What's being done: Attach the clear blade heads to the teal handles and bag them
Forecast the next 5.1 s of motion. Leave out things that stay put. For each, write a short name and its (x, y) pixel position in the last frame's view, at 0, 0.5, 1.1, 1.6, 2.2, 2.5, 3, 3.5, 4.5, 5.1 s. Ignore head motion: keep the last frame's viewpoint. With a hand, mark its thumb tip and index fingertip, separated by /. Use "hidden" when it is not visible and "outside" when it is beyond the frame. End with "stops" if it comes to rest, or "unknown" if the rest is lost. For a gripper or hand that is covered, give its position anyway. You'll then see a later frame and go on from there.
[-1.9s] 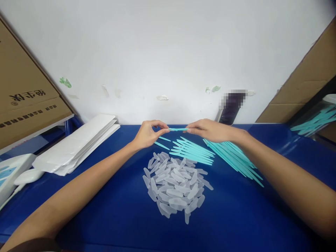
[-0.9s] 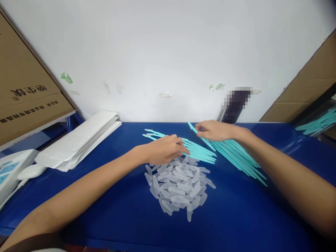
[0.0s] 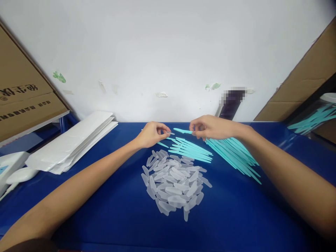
teal handle: (191, 132) (184, 125) (181, 126) (163, 132) (159, 134) (159, 134) hidden hidden hidden hidden
teal handle: hidden hidden hidden hidden (194, 135) (192, 137) (193, 131) (190, 132) (160, 134) (159, 133)
clear blade head: (171, 133) (168, 129) (168, 130) (150, 126) (147, 129) (147, 129) hidden hidden hidden hidden
clear blade head: hidden hidden hidden hidden hidden (174, 158) (171, 138) (170, 131) (146, 129) (147, 129)
left hand: (171, 135)/(170, 134) (172, 132)/(171, 131) (171, 129)/(173, 120) (154, 126)/(156, 127) (173, 155)/(175, 160) (175, 159)/(175, 160) (169, 138)/(168, 139) (169, 133)/(167, 133) (150, 130)/(152, 127) (182, 159)/(185, 158)
right hand: (194, 137)/(194, 136) (188, 127)/(186, 127) (185, 128)/(183, 126) (191, 144)/(192, 142) (195, 138)/(197, 137) (195, 138)/(195, 139) (192, 134)/(192, 137) (189, 135)/(189, 138) (193, 149)/(195, 148) (199, 141)/(201, 141)

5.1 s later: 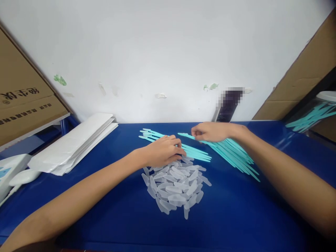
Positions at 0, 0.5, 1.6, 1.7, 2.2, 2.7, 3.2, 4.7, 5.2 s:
teal handle: (194, 138) (194, 136) (192, 137) (191, 135) (186, 130) (166, 134) stops
clear blade head: hidden (182, 159) (170, 141) (168, 138) (169, 131) (153, 129) (155, 131) (152, 132) hidden
left hand: (182, 159)/(184, 158) (179, 160)/(179, 161) (169, 144)/(166, 144) (167, 141)/(164, 140) (169, 135)/(167, 135) (153, 132)/(152, 133) (155, 134)/(154, 134) (152, 133)/(152, 133) (161, 145)/(161, 144)
right hand: (198, 140)/(199, 141) (198, 140)/(199, 140) (197, 139)/(196, 140) (195, 137)/(194, 138) (190, 133)/(189, 134) (188, 145)/(188, 144) (190, 149)/(194, 149) (182, 139)/(186, 141) (190, 153)/(193, 151)

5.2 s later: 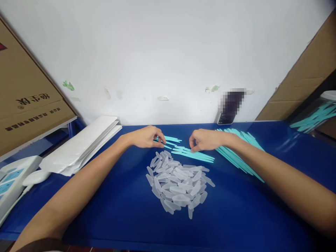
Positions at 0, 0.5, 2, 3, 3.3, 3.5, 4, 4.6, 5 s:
teal handle: (194, 152) (196, 146) (169, 137) hidden hidden hidden hidden hidden hidden
teal handle: hidden (194, 154) (194, 154) (198, 149) (196, 147) (196, 145) (196, 140) (195, 138) (170, 135)
clear blade head: hidden hidden hidden (166, 138) (169, 135) (169, 133) (170, 133) (174, 134) (159, 133)
left hand: (164, 146)/(165, 145) (171, 150)/(169, 149) (161, 138)/(161, 136) (168, 145)/(166, 144) (169, 138)/(169, 134) (169, 137)/(169, 134) (171, 137)/(170, 134) (174, 138)/(173, 135) (161, 137)/(160, 134)
right hand: (193, 153)/(196, 151) (196, 148)/(199, 147) (188, 148)/(195, 147) (193, 146)/(198, 145) (191, 145)/(197, 141) (191, 144)/(198, 140) (190, 140)/(197, 138) (186, 137)/(191, 139) (190, 157)/(198, 154)

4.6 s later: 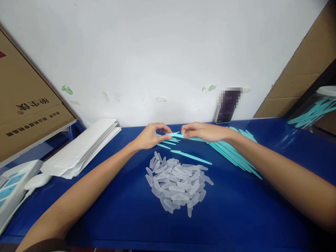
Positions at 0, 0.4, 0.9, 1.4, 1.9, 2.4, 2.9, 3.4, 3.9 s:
teal handle: (193, 138) (169, 135) hidden hidden hidden hidden hidden hidden hidden
teal handle: (191, 156) (191, 157) (199, 153) (197, 147) (192, 143) (188, 137) (192, 138) (190, 137) (171, 135)
clear blade head: (172, 134) (158, 134) hidden hidden hidden hidden hidden hidden hidden
clear blade head: hidden hidden hidden (170, 152) (172, 128) (175, 135) (172, 129) (172, 130) (159, 131)
left hand: (173, 139)/(171, 136) (160, 137)/(158, 135) (173, 161)/(174, 160) (173, 155)/(179, 157) (170, 128)/(169, 127) (174, 133)/(173, 132) (170, 129)/(169, 128) (170, 129)/(169, 128) (163, 123)/(163, 126)
right hand: (184, 137)/(189, 139) (188, 156)/(196, 153) (201, 156)/(203, 154) (201, 151)/(203, 149) (194, 146)/(198, 144) (191, 142)/(194, 140) (195, 141)/(199, 140) (194, 141)/(197, 140) (182, 140)/(183, 140)

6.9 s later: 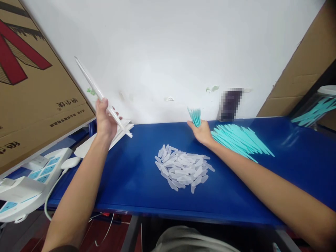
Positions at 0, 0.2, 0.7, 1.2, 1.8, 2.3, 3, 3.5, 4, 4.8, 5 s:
bunch of teal handles with clear heads: (196, 120) (179, 129) (167, 142) (158, 140) (176, 131) (166, 110) hidden hidden hidden hidden hidden
long white bag: (103, 100) (124, 111) (126, 123) (116, 122) (145, 122) (145, 124) (171, 111) (235, 124) (305, 139) (259, 123) (259, 123)
bunch of teal handles: hidden hidden hidden hidden hidden hidden hidden hidden (230, 147) (211, 140) (195, 137)
left hand: (105, 98)/(107, 99) (121, 105)/(128, 110) (120, 119)/(132, 118) (111, 118)/(128, 117) (149, 120)/(155, 119) (155, 122)/(168, 123) (155, 122)/(169, 135) (156, 130)/(157, 137) (159, 132)/(160, 138) (170, 129)/(171, 135) (173, 124)/(175, 126)
right hand: (188, 120)/(195, 127) (177, 132)/(180, 136) (169, 144)/(174, 145) (163, 143)/(167, 144) (178, 135)/(177, 130) (167, 114)/(161, 111) (173, 92)/(180, 91) unknown

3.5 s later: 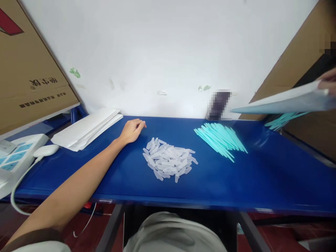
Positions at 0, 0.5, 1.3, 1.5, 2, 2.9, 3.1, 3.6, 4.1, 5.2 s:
long white bag: (216, 120) (270, 137) (238, 121) stops
bunch of teal handles: hidden (213, 144) (197, 136) (183, 133) (169, 131) (166, 133) stops
left hand: (145, 123)/(146, 129) (149, 125)/(149, 131) (160, 123)/(161, 129) (163, 118)/(165, 120) (156, 123)/(158, 123) (161, 131)/(163, 124) (160, 130)/(163, 124) (160, 127)/(162, 120) (159, 127)/(161, 121) (158, 124)/(161, 121)

